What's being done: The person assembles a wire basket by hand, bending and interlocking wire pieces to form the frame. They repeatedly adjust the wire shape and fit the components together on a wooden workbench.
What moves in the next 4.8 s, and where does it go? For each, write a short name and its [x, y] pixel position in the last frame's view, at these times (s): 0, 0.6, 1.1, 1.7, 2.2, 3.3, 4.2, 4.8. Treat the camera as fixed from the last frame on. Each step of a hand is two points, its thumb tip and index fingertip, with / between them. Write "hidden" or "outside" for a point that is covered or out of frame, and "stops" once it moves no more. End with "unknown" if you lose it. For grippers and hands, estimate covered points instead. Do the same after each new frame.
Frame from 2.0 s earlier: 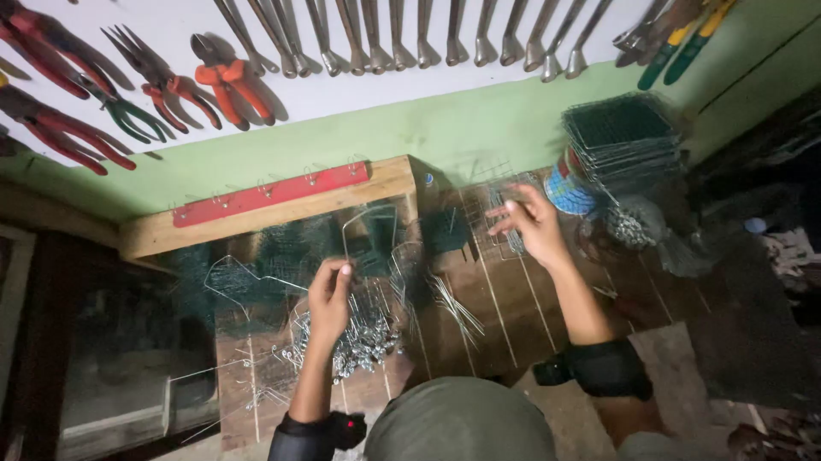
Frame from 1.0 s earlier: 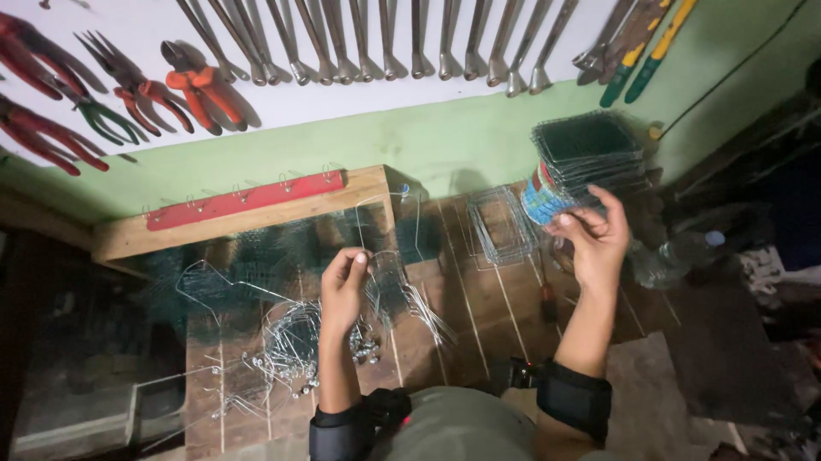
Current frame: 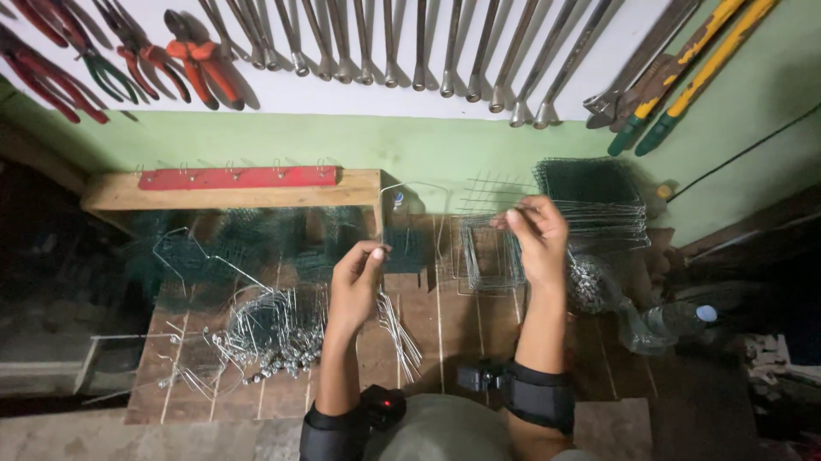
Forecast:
bent U-shaped wire frame: [413, 230] [442, 214] [441, 215] [435, 224] [431, 225] [369, 233] [352, 228] [350, 231]
small wire mesh panel: [495, 201] [444, 192] [443, 192] [437, 199] [434, 202] [370, 219] [352, 214] [351, 216]
left hand: [381, 252]/[388, 254] [407, 237]/[410, 235] [404, 238]/[410, 235] [397, 242]/[403, 246] [385, 242]/[395, 248] [320, 252]/[327, 255] [305, 246]/[311, 249] [309, 248]/[316, 255]
right hand: [510, 213]/[516, 206] [462, 211]/[468, 201] [463, 209]/[469, 198] [455, 220]/[460, 205] [450, 227]/[453, 209] [385, 226]/[386, 223] [365, 222]/[368, 221] [367, 222]/[370, 225]

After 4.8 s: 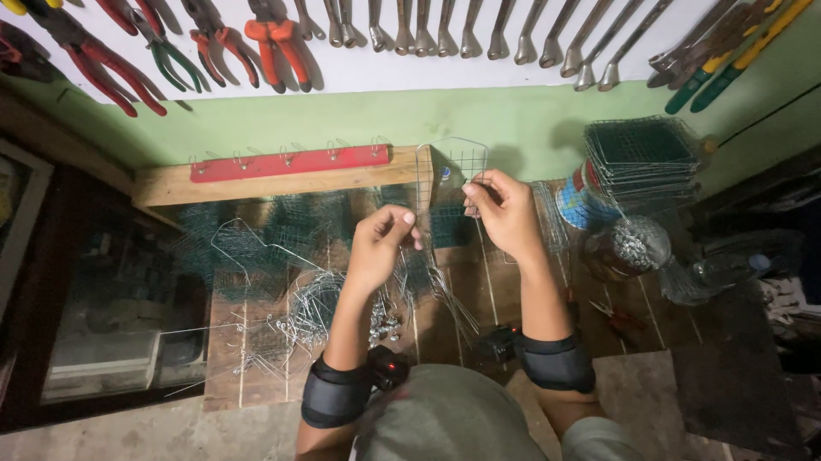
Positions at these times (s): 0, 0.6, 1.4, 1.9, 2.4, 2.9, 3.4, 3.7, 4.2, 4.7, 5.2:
bent U-shaped wire frame: [450, 197] [435, 217] [434, 220] [450, 197] [450, 198] [444, 204] [459, 195] [458, 196] [451, 208] [447, 220] [426, 215]
small wire mesh panel: [450, 182] [441, 208] [438, 210] [451, 184] [451, 183] [447, 188] [460, 181] [459, 180] [457, 190] [452, 210] [433, 213]
left hand: [410, 217]/[416, 223] [415, 255]/[420, 262] [417, 265]/[427, 268] [409, 222]/[404, 203] [410, 220]/[406, 192] [411, 229]/[421, 205] [428, 224]/[421, 210] [425, 221]/[421, 210] [423, 226]/[428, 232] [430, 235]/[432, 214] [408, 215]/[404, 183]
right hand: [467, 187]/[468, 190] [458, 204]/[455, 206] [444, 202]/[442, 208] [474, 180]/[471, 182] [470, 183]/[467, 184] [468, 190]/[464, 190] [477, 184]/[475, 188] [477, 184]/[474, 189] [479, 193]/[474, 196] [472, 212]/[469, 212] [463, 242]/[461, 212]

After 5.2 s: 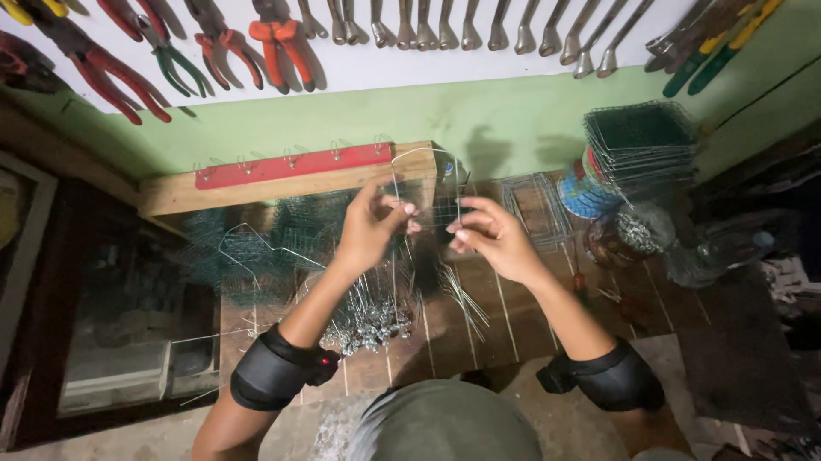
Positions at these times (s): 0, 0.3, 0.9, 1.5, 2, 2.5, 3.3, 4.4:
bent U-shaped wire frame: [426, 207] [426, 210] [428, 216] [456, 214] [483, 214] [494, 218] [513, 206] [511, 201]
small wire mesh panel: [432, 205] [432, 208] [438, 213] [464, 203] [489, 201] [498, 204] [516, 197] [516, 186]
left hand: [408, 208]/[402, 177] [409, 213]/[398, 176] [412, 218]/[399, 180] [442, 219]/[418, 165] [469, 221]/[452, 169] [485, 223]/[472, 168] [502, 211]/[492, 154] [500, 199]/[496, 142]
right hand: [463, 232]/[460, 203] [463, 231]/[456, 221] [466, 239]/[457, 229] [497, 233]/[486, 227] [519, 231]/[508, 227] [529, 237]/[520, 231] [548, 234]/[538, 222] [545, 224]/[533, 214]

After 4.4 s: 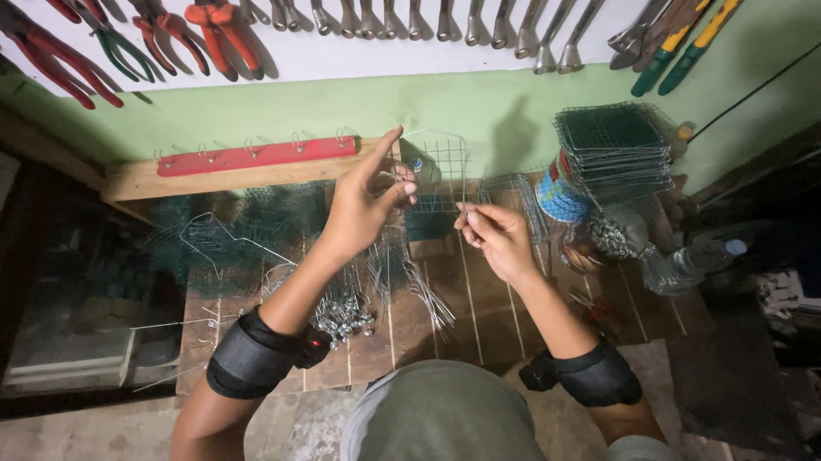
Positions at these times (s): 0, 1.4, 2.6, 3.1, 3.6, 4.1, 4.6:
bent U-shaped wire frame: [431, 192] [435, 196] [443, 206] [437, 203] [433, 209] [439, 219] [432, 223]
small wire mesh panel: [435, 177] [441, 183] [448, 193] [443, 186] [437, 194] [440, 207] [434, 211]
left hand: [410, 189]/[400, 128] [416, 196]/[411, 135] [424, 198]/[421, 145] [420, 197]/[411, 144] [416, 205]/[407, 150] [417, 219]/[395, 160] [410, 218]/[401, 198]
right hand: [473, 217]/[463, 207] [475, 214]/[467, 215] [469, 230]/[465, 234] [464, 228]/[463, 218] [468, 225]/[462, 229] [468, 228]/[461, 224] [458, 237]/[454, 226]

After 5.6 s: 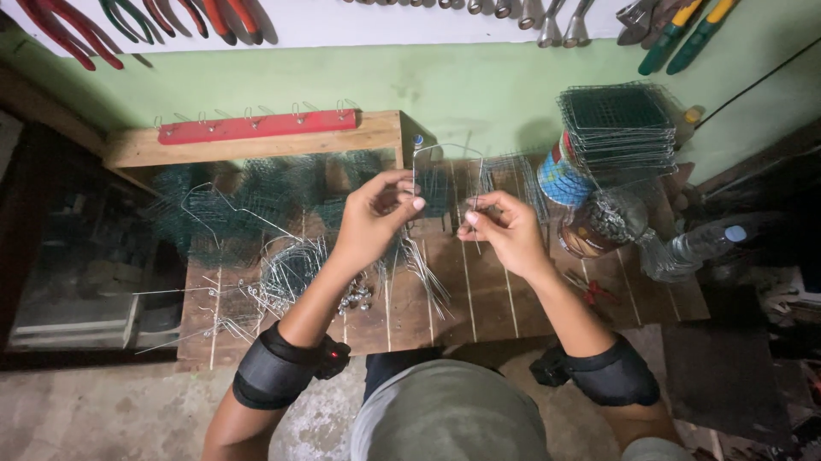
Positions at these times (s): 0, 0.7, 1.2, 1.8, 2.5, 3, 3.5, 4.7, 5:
bent U-shaped wire frame: [446, 201] [453, 203] [442, 225] [456, 199] [452, 204] [440, 218] [460, 202] [391, 217] [385, 226]
small wire mesh panel: [449, 188] [456, 188] [446, 211] [457, 186] [453, 188] [443, 203] [461, 186] [397, 201] [390, 207]
left hand: [419, 204]/[414, 176] [418, 202]/[420, 179] [423, 250]/[441, 227] [419, 198]/[407, 165] [421, 203]/[410, 168] [419, 239]/[438, 183] [433, 198]/[427, 194] [369, 203]/[361, 190] [364, 209]/[353, 197]
right hand: [474, 216]/[471, 206] [479, 204]/[473, 202] [464, 218]/[460, 224] [479, 194]/[475, 194] [473, 198]/[469, 203] [464, 212]/[461, 220] [484, 196]/[479, 199] [426, 226]/[424, 202] [423, 218]/[419, 217]

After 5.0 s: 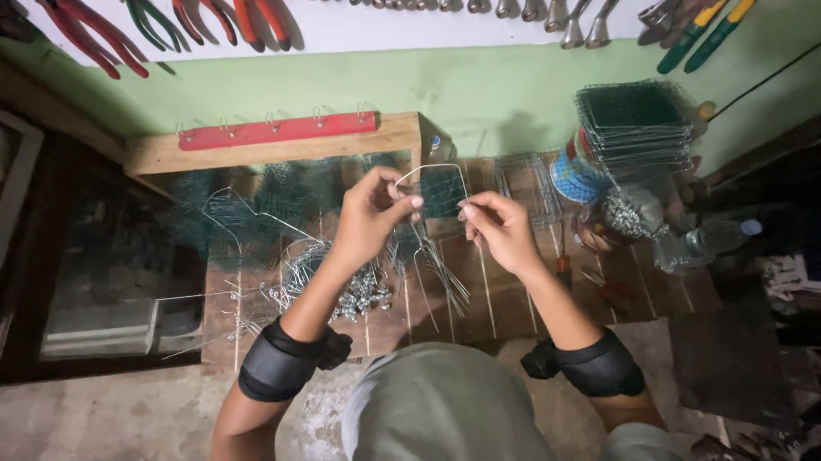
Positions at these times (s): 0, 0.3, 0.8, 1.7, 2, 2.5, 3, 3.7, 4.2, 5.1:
bent U-shaped wire frame: [434, 218] [432, 213] [429, 217] [411, 199] [421, 201] [435, 213] [424, 204] [424, 209] [430, 218] [433, 235]
small wire mesh panel: [439, 199] [438, 197] [435, 199] [419, 184] [427, 183] [440, 196] [430, 186] [430, 191] [433, 197] [433, 213]
left hand: [417, 201]/[406, 189] [408, 191]/[412, 177] [393, 177]/[406, 187] [375, 160]/[390, 167] [392, 167]/[407, 167] [407, 170]/[420, 175] [404, 170]/[412, 167] [398, 170]/[410, 169] [401, 184]/[410, 186] [402, 194]/[413, 200]
right hand: [468, 210]/[463, 209] [473, 204]/[465, 201] [471, 212]/[464, 209] [457, 193]/[448, 186] [449, 194]/[449, 186] [465, 221]/[470, 223] [448, 198]/[451, 191] [457, 205]/[451, 202] [468, 196]/[466, 183] [460, 201]/[462, 203]

